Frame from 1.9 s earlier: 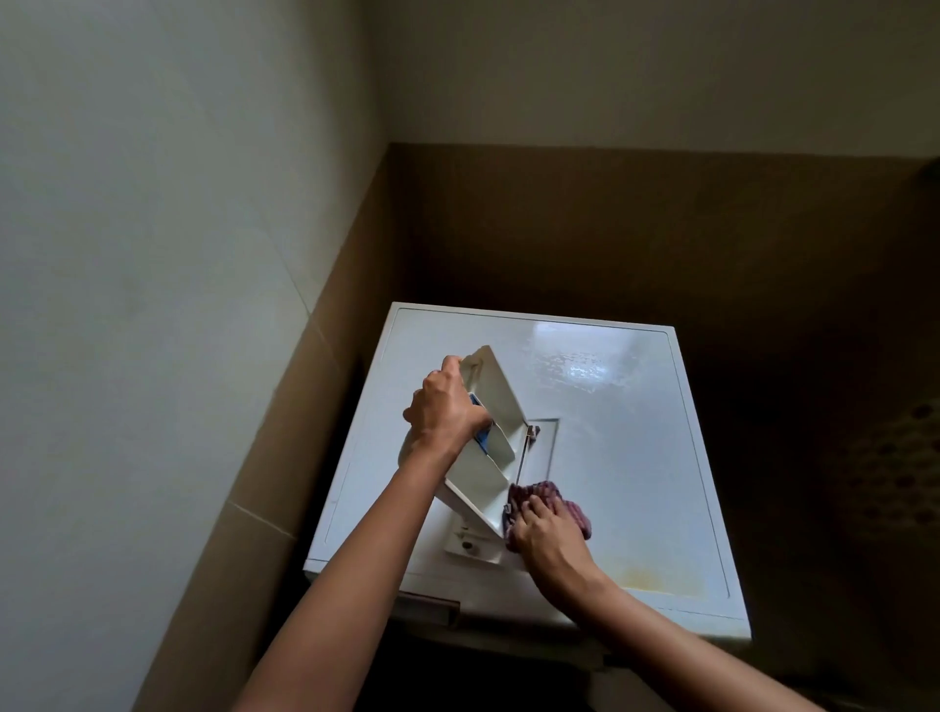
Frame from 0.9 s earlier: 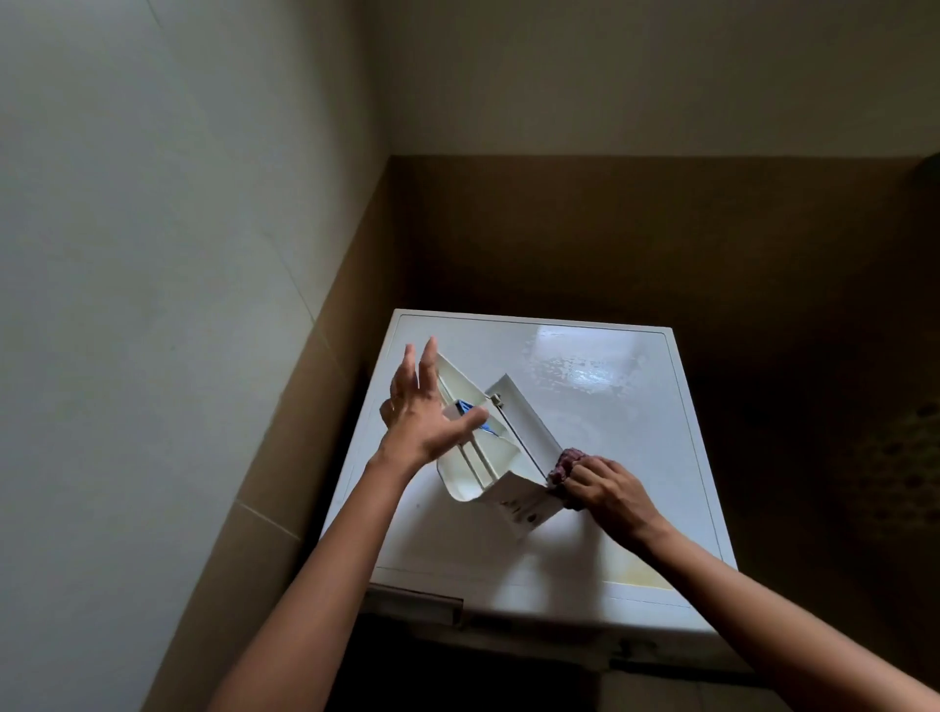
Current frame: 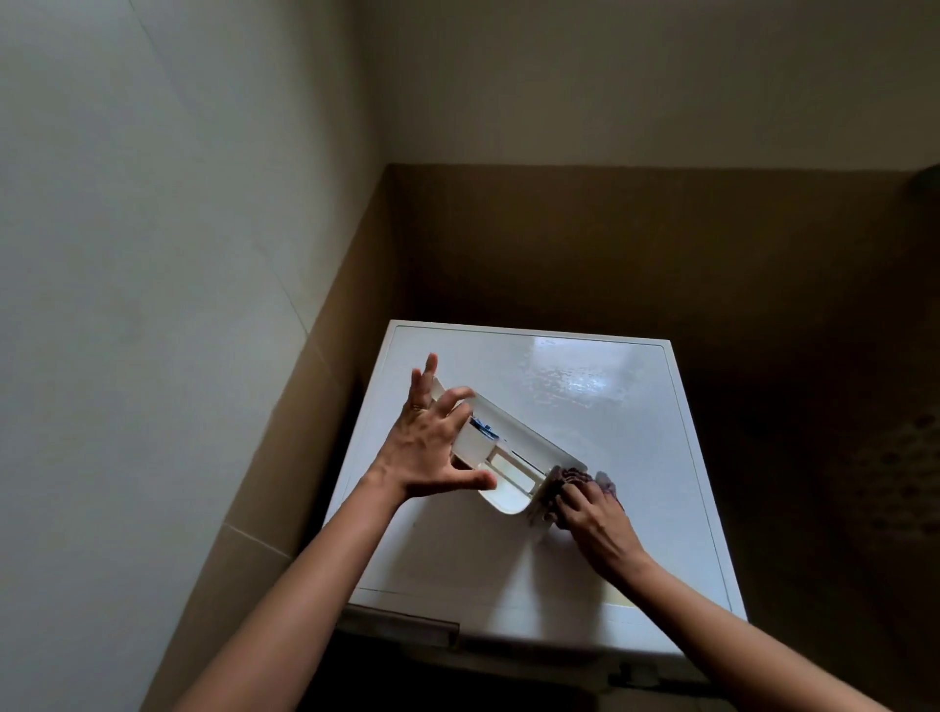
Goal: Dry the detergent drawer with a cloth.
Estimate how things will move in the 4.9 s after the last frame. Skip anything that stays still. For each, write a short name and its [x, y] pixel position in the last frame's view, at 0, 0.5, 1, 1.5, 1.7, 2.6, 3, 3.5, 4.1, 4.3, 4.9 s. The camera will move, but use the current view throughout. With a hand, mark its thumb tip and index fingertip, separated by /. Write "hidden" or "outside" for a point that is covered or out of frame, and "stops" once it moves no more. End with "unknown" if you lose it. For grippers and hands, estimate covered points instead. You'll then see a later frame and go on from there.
white detergent drawer with blue insert: [499, 455] [497, 490] [494, 483] [507, 481] [508, 480] [495, 453] [481, 446] [481, 433] [508, 386] [506, 374] [507, 371]
purple checked cloth: [574, 487] [578, 511] [571, 515] [584, 484] [590, 490] [527, 540] [535, 519] [567, 475] [502, 431] [515, 422] [549, 397]
left hand: [502, 476]/[465, 422] [503, 487]/[461, 431] [496, 447]/[448, 433] [528, 456]/[467, 439] [533, 446]/[471, 438] [501, 397]/[445, 417] [463, 386]/[426, 423] [421, 380]/[431, 413] [438, 385]/[486, 407] [433, 375]/[481, 396] [436, 372]/[473, 397]
right hand: [562, 510]/[567, 504] [553, 535]/[544, 534] [553, 523]/[552, 523] [570, 516]/[567, 469] [569, 514]/[571, 467] [516, 553]/[524, 565] [532, 533]/[530, 535] [599, 475]/[562, 472] [471, 481]/[462, 431] [512, 448]/[502, 402] [535, 402]/[535, 370]

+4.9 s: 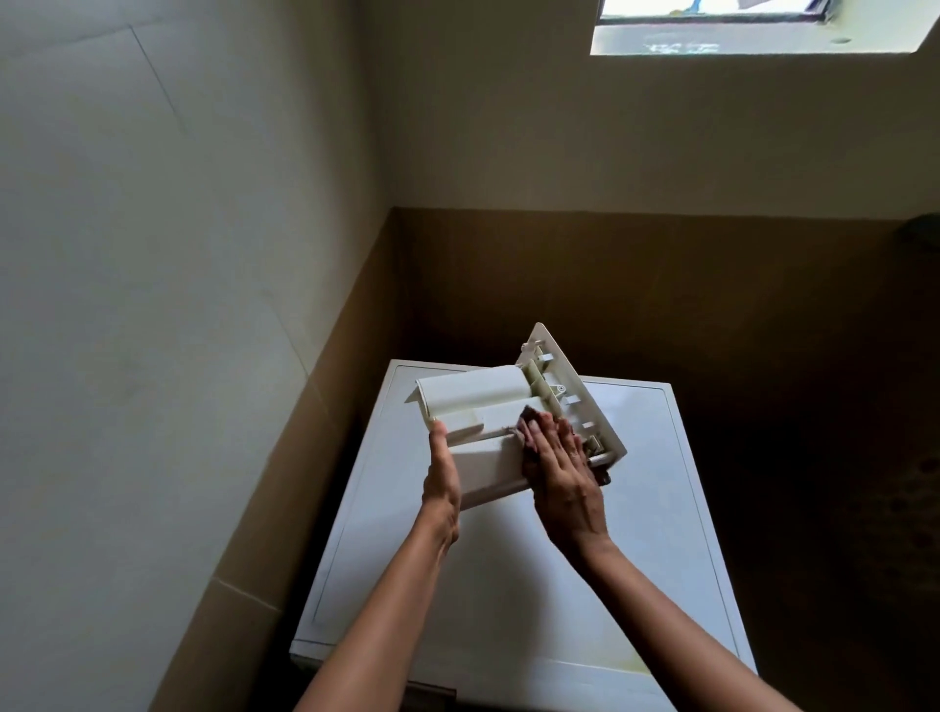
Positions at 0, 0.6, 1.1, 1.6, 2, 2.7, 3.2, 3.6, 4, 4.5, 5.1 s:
white detergent drawer with blue insert: [508, 420] [523, 449] [529, 453] [529, 475] [515, 467] [482, 453] [483, 452] [515, 441] [524, 451] [517, 418] [514, 407]
purple checked cloth: [551, 448] [542, 436] [541, 427] [533, 419] [498, 418] [571, 424] [572, 460] [578, 439] [569, 434] [558, 468] [553, 454]
left hand: [437, 421]/[473, 445] [469, 439]/[484, 466] [477, 441]/[487, 494] [471, 453]/[473, 503] [454, 455]/[467, 495] [381, 452]/[425, 455] [385, 439]/[431, 449] [413, 411]/[430, 416] [496, 413]/[473, 422] [466, 383]/[492, 398] [479, 383]/[494, 412]
right hand: [537, 453]/[536, 419] [542, 412]/[541, 387] [533, 394]/[527, 376] [514, 374]/[506, 382] [491, 382]/[484, 395] [556, 376]/[535, 398] [561, 374]/[527, 417] [568, 362]/[550, 398] [561, 346]/[546, 400] [485, 429]/[487, 379] [462, 445]/[452, 403]

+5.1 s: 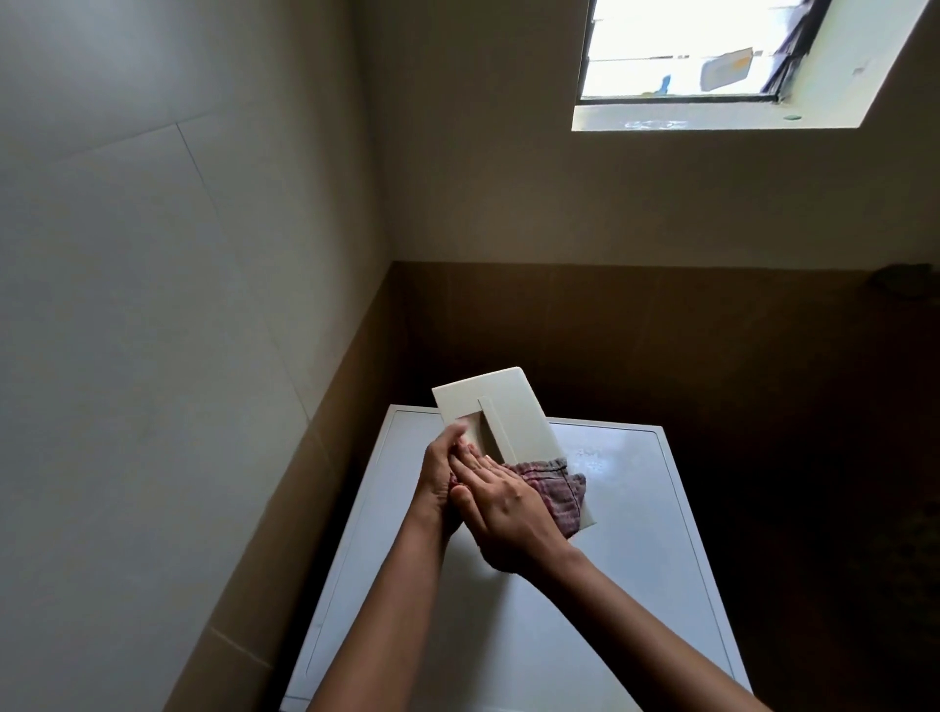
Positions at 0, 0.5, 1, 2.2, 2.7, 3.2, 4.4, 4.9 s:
white detergent drawer with blue insert: [507, 448] [481, 424] [488, 447] [485, 417] [516, 417] [499, 432] [465, 420] [504, 468]
purple checked cloth: [543, 493] [566, 480] [522, 439] [523, 560] [498, 503] [487, 534] [526, 589] [480, 501]
left hand: [473, 425]/[487, 453] [443, 407]/[450, 421] [450, 415]/[463, 428] [393, 441]/[417, 439] [411, 445]/[460, 433] [401, 428]/[441, 421] [355, 444]/[399, 424] [441, 458]/[442, 459]
right hand: [456, 485]/[447, 445] [508, 480]/[499, 440] [502, 368]/[514, 352] [490, 535]/[484, 523] [463, 438]/[481, 410] [475, 523]/[453, 498] [537, 584]/[518, 585] [479, 444]/[473, 427]

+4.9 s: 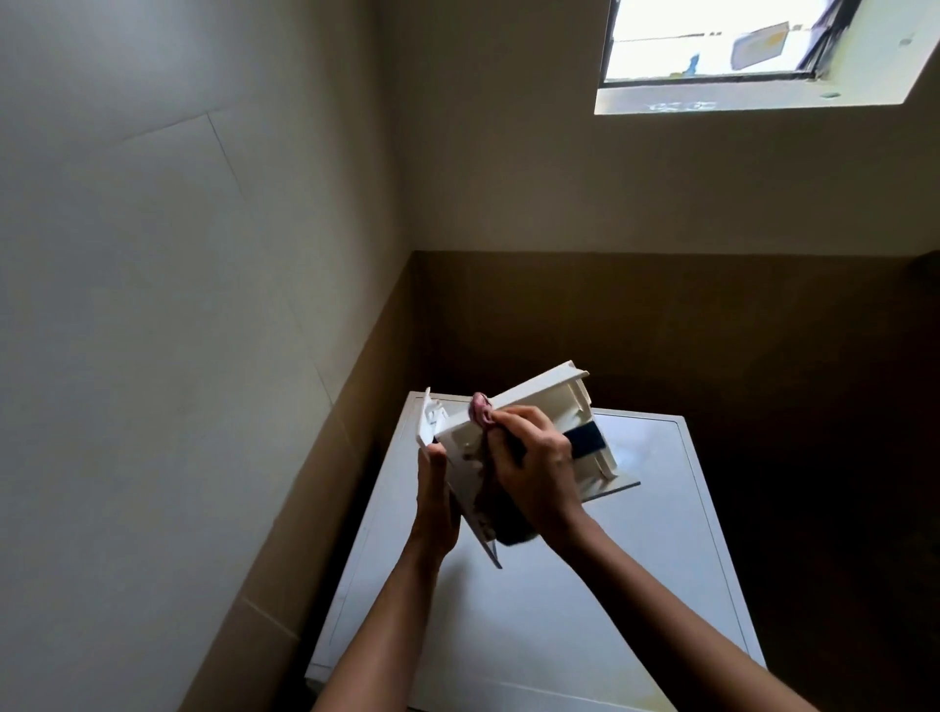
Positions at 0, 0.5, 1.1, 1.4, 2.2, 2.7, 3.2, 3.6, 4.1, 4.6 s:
white detergent drawer with blue insert: [521, 452] [541, 476] [528, 456] [552, 470] [526, 462] [539, 479] [501, 475] [512, 468] [490, 476] [452, 481]
purple checked cloth: [496, 482] [486, 468] [540, 500] [539, 499] [540, 526] [538, 561] [540, 545] [518, 558] [502, 564] [547, 572]
left hand: [459, 440]/[460, 443] [492, 473]/[498, 492] [472, 417]/[488, 425] [504, 420]/[503, 439] [467, 409]/[478, 451] [487, 416]/[481, 457] [442, 419]/[450, 458] [446, 415]/[457, 459] [417, 433]/[437, 464] [375, 439]/[406, 466]
right hand: [496, 425]/[491, 409] [470, 413]/[467, 405] [542, 447]/[536, 432] [529, 434]/[528, 444] [540, 492]/[533, 485] [508, 506]/[503, 507] [563, 478]/[564, 470] [494, 532]/[503, 522] [492, 565]/[489, 555] [547, 565]/[536, 545]

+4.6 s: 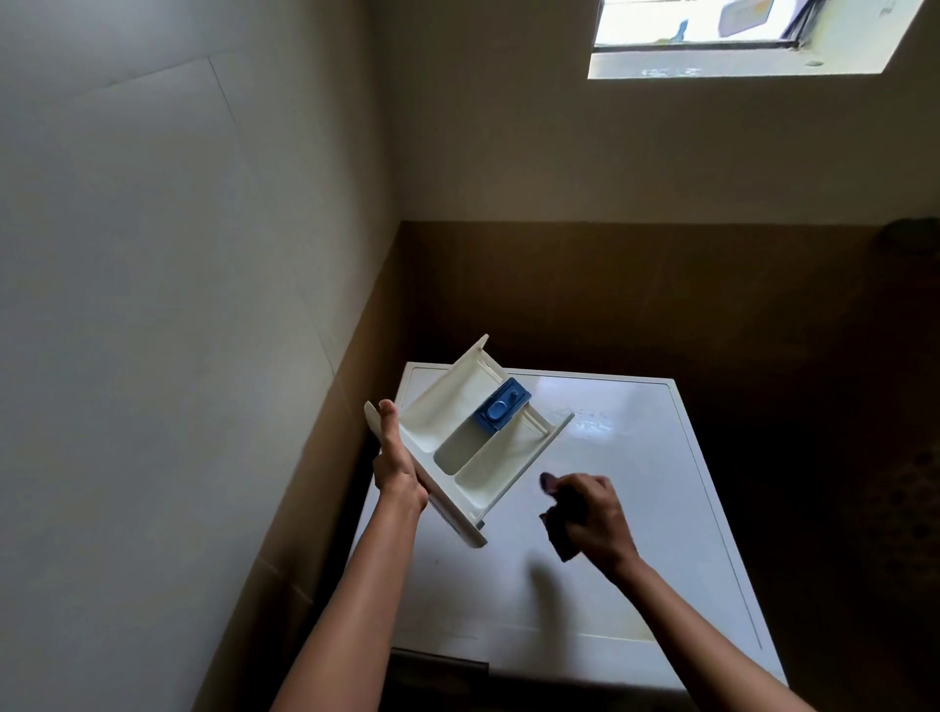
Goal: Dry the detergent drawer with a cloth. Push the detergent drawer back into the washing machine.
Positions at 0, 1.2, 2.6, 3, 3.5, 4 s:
white detergent drawer with blue insert: [467, 439] outside outside outside outside outside
purple checked cloth: [560, 521] [569, 578] [552, 600] stops
left hand: [394, 398]/[418, 428] outside outside outside outside outside
right hand: [558, 515]/[549, 497] [544, 634]/[532, 583] [499, 668]/[489, 616] [503, 663]/[491, 620] [511, 652]/[493, 621] [517, 649]/[493, 622]

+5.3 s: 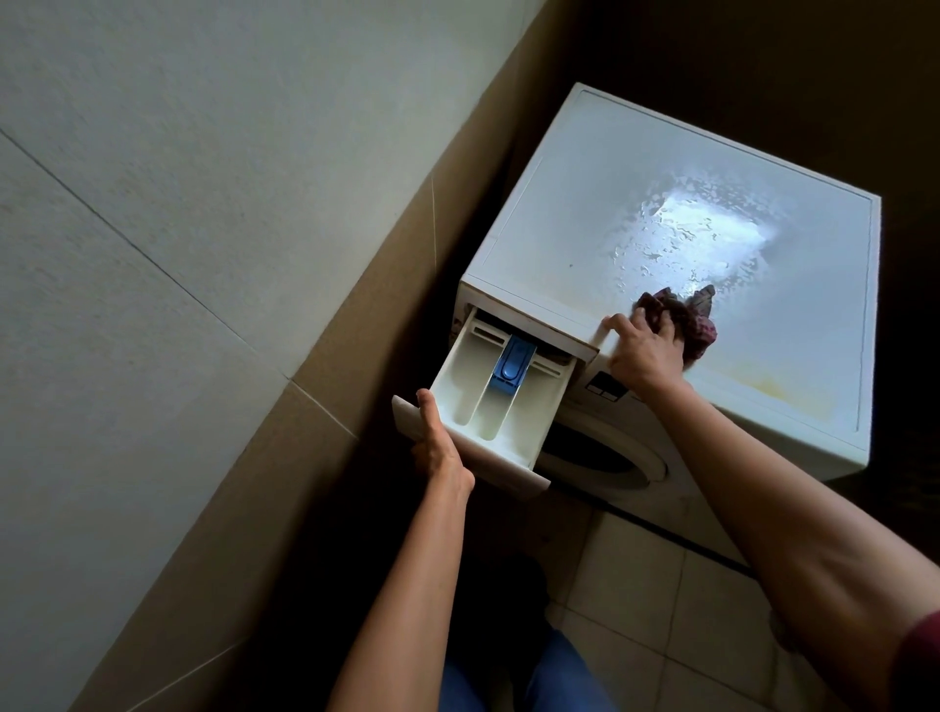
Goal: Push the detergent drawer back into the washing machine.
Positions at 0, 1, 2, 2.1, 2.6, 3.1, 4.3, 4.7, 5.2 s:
white detergent drawer with blue insert: [491, 402] [488, 404] [486, 399] [486, 399] [490, 393] [502, 380] [522, 346] stops
left hand: [428, 388]/[441, 431] [437, 390]/[438, 433] [428, 381]/[438, 425] [429, 382]/[439, 425] [449, 361]/[448, 407] [467, 334]/[461, 382] [533, 309]/[507, 343] [542, 298]/[511, 338] [538, 315]/[502, 353]

